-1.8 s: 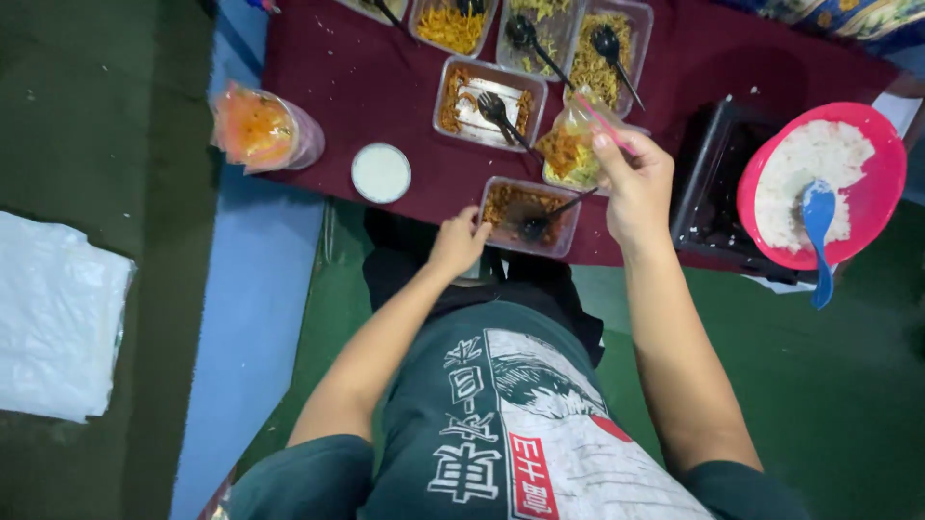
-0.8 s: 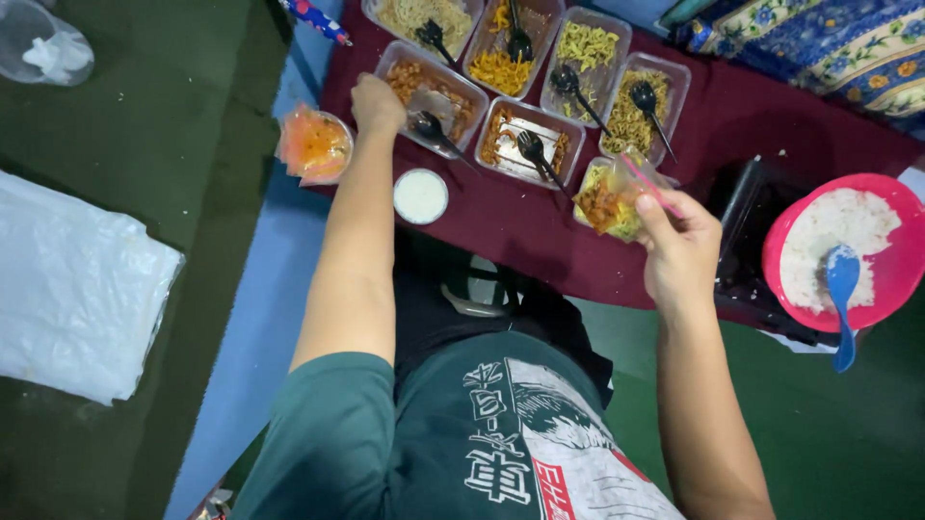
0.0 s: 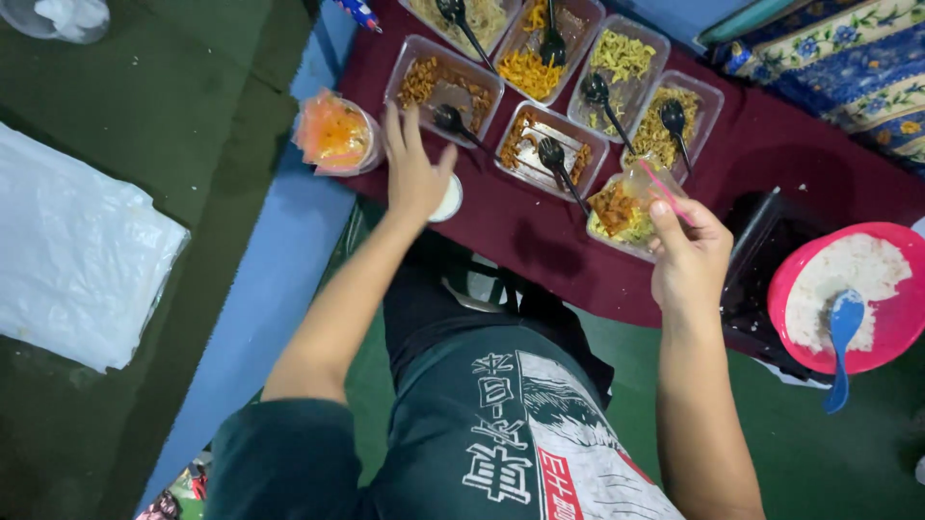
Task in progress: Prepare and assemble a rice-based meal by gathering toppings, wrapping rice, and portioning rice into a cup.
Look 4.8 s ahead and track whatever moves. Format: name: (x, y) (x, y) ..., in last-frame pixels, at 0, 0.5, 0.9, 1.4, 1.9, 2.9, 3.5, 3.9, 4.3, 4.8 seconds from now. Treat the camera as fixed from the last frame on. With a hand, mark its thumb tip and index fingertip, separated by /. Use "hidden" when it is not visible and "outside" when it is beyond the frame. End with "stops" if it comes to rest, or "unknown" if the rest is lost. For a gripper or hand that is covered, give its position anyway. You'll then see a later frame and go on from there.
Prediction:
small clear plastic cup: (444, 196) (434, 195) (414, 224) (144, 327) outside (52, 189) (65, 193) stops
small zip bag of toppings: (629, 202) (578, 185) (532, 175) (200, 181) outside outside outside outside outside outside
round portion of white rice: (445, 196) (436, 195) (414, 224) (143, 328) outside (58, 186) (72, 191) stops
left hand: (449, 150)/(410, 103) (457, 219)/(427, 171) (438, 240)/(403, 202) (205, 307)/(116, 329) outside (95, 199)/outside outside outside outside outside
right hand: (654, 201)/(658, 199) (594, 180)/(598, 174) (545, 168)/(549, 160) (189, 168)/(189, 159) outside outside outside outside outside outside

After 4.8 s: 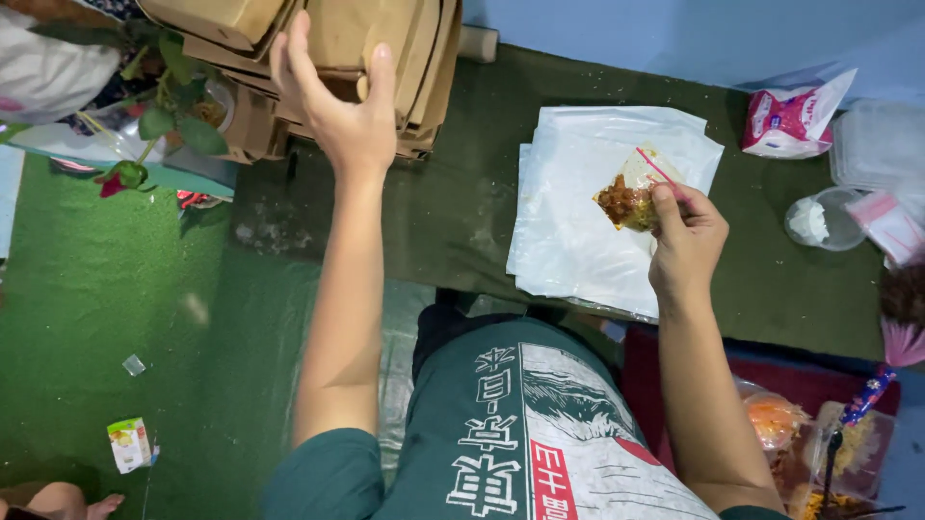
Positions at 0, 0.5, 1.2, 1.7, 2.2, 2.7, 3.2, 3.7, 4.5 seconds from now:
small zip bag of toppings: (636, 192) (640, 195) (566, 226) (524, 240) (490, 185) (499, 196) (490, 201) (499, 205) (493, 198)
brown cardboard clamshell box: (357, 29) (472, 183) (479, 184) (467, 189) (461, 199) (467, 225) (456, 229) stops
left hand: (376, 57)/(306, 22) (486, 247)/(449, 207) (490, 245)/(464, 197) (410, 215)/(414, 195) (389, 220)/(406, 215) (388, 245)/(407, 235) (373, 259)/(376, 245) (488, 236)/(483, 218) (486, 220)/(486, 218)
right hand: (661, 189)/(658, 189) (670, 188)/(670, 190) (578, 217)/(578, 215) (532, 232)/(528, 223) (481, 169)/(480, 165) (524, 173)/(522, 171) (514, 180)/(515, 163) (537, 246)/(550, 211) (524, 233)/(498, 202)

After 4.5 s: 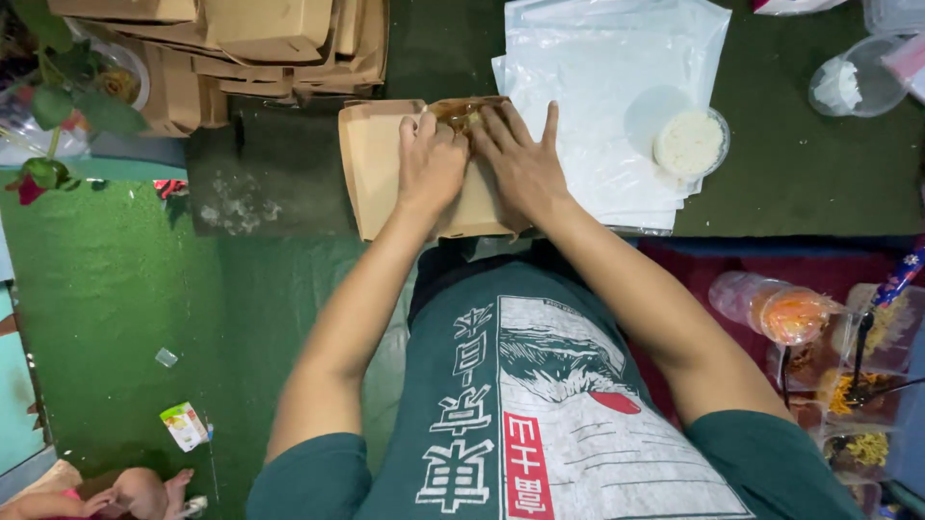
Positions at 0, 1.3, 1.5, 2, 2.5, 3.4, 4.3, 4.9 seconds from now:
small clear plastic cup: (691, 143) (691, 143) (691, 143) (691, 143) (712, 139) (780, 105) (635, 129) (629, 130)
brown cardboard clamshell box: (431, 169) (416, 152) (418, 150) (412, 157) stops
round portion of white rice: (688, 143) (688, 143) (688, 143) (688, 143) (709, 139) (780, 104) (628, 130) (621, 130)
left hand: (462, 149)/(461, 147) (483, 205)/(466, 172) (469, 226)/(460, 220) (564, 233)/(568, 209) (600, 203)/(615, 175) (662, 250)/(666, 192) (626, 236)/(624, 194) (626, 242)/(619, 197)
right hand: (506, 156)/(470, 125) (497, 182)/(509, 165) (544, 188)/(561, 173) (649, 166)/(769, 115) (684, 158)/(789, 97) (853, 125)/(804, 79) (623, 170)/(661, 108) (614, 165)/(641, 105)

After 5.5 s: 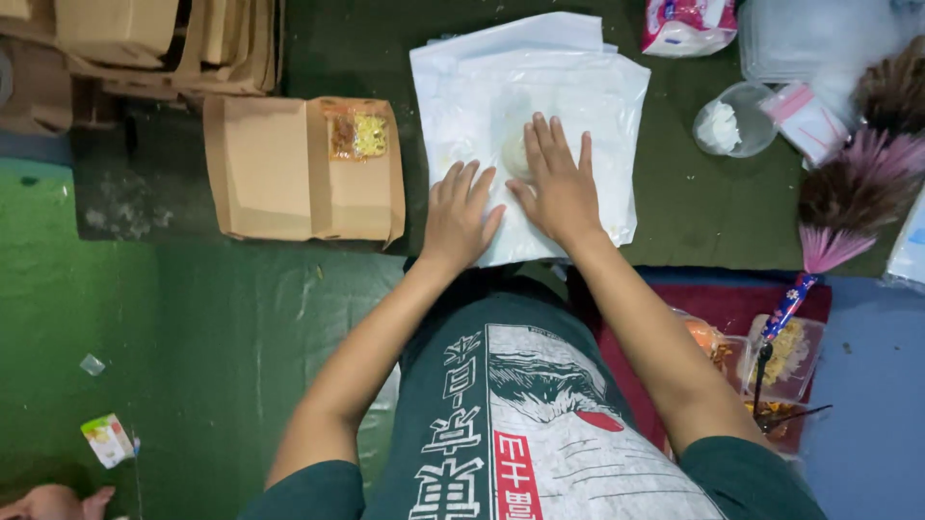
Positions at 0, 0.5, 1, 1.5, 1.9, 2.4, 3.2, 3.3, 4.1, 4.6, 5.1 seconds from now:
small clear plastic cup: (525, 152) (529, 150) (529, 150) (527, 155) (533, 157) (532, 149) (524, 165) stops
round portion of white rice: (517, 152) (523, 150) (522, 149) (523, 154) (530, 158) (529, 150) (523, 165) (525, 170) stops
left hand: (501, 207)/(492, 169) (509, 187)/(480, 130) (507, 194)/(480, 133) (507, 193)/(481, 135) (512, 193)/(484, 138) (509, 193)/(482, 138) (508, 194)/(479, 135) (506, 196)/(479, 138) (534, 205)/(539, 136) (533, 199)/(535, 139) (528, 208)/(528, 145)
right hand: (508, 185)/(527, 127) (513, 181)/(532, 122) (513, 177)/(532, 115) (517, 183)/(537, 127) (510, 191)/(544, 118) (515, 182)/(544, 124) (509, 195)/(531, 126) (512, 211)/(542, 120) (530, 206)/(587, 147) (527, 216)/(558, 161) (560, 195)/(575, 156)

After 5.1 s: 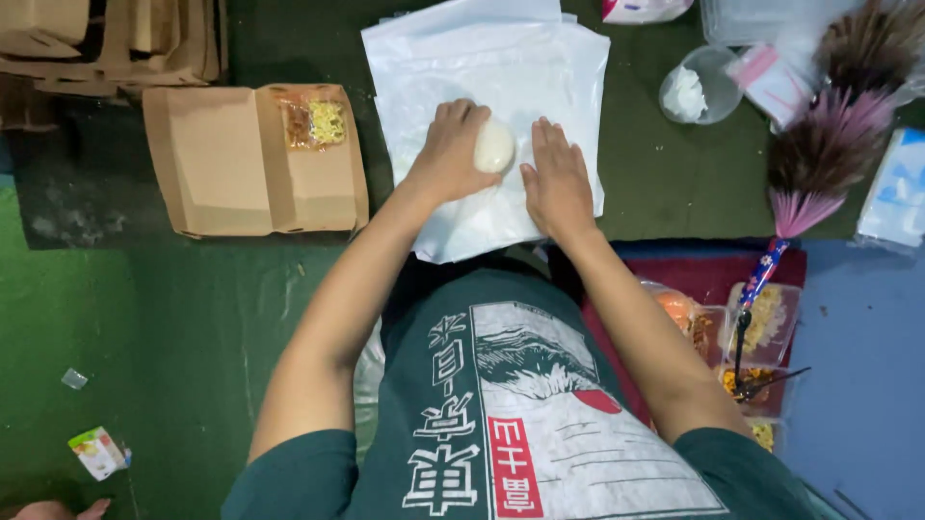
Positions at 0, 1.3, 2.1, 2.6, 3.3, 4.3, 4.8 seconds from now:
small clear plastic cup: (490, 146) (487, 143) (483, 152) (487, 141) (573, 130) (654, 173) (654, 173)
white wrapping paper sheet: (497, 143) (497, 143) (497, 143) (497, 143) (497, 143) (492, 163) (493, 146)
left hand: (493, 183)/(488, 117) (489, 174)/(485, 100) (495, 175)/(486, 105) (492, 173)/(492, 101) (467, 166)/(452, 123) (475, 222)/(470, 216) (458, 156)/(460, 154)
right hand: (524, 168)/(537, 126) (509, 176)/(517, 126) (498, 178)/(494, 135) (484, 178)/(503, 110) (558, 157)/(599, 105) (531, 241)/(555, 184) (532, 164)/(529, 154)

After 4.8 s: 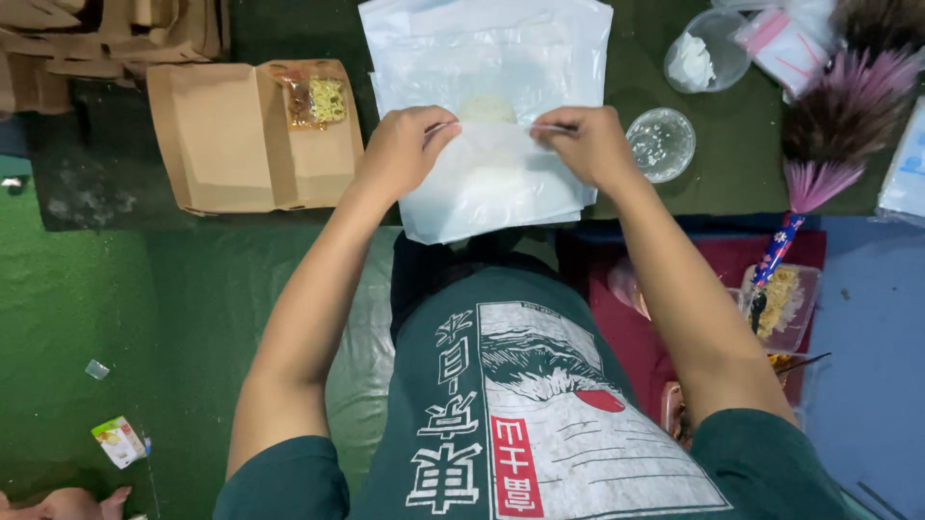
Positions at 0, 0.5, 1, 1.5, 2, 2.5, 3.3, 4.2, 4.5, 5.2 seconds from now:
white wrapping paper sheet: (491, 116) (486, 106) (488, 96) (480, 111) (476, 123) (475, 123) (476, 126) (493, 123) (513, 136) (508, 132)
left hand: (457, 127)/(459, 126) (444, 84)/(446, 91) (455, 70)/(460, 58) (467, 100)/(466, 103) (465, 125)/(469, 119) (450, 117)/(437, 112) (432, 119)/(407, 108) (490, 111)/(483, 106) (497, 112)/(504, 106) (492, 147)/(499, 113)
right hand: (533, 137)/(529, 126) (483, 161)/(474, 116) (484, 159)/(473, 117) (490, 132)/(483, 78) (486, 134)/(483, 110) (486, 132)/(476, 108) (487, 134)/(476, 118) (497, 139)/(496, 129) (528, 125)/(523, 98) (533, 104)/(515, 75)

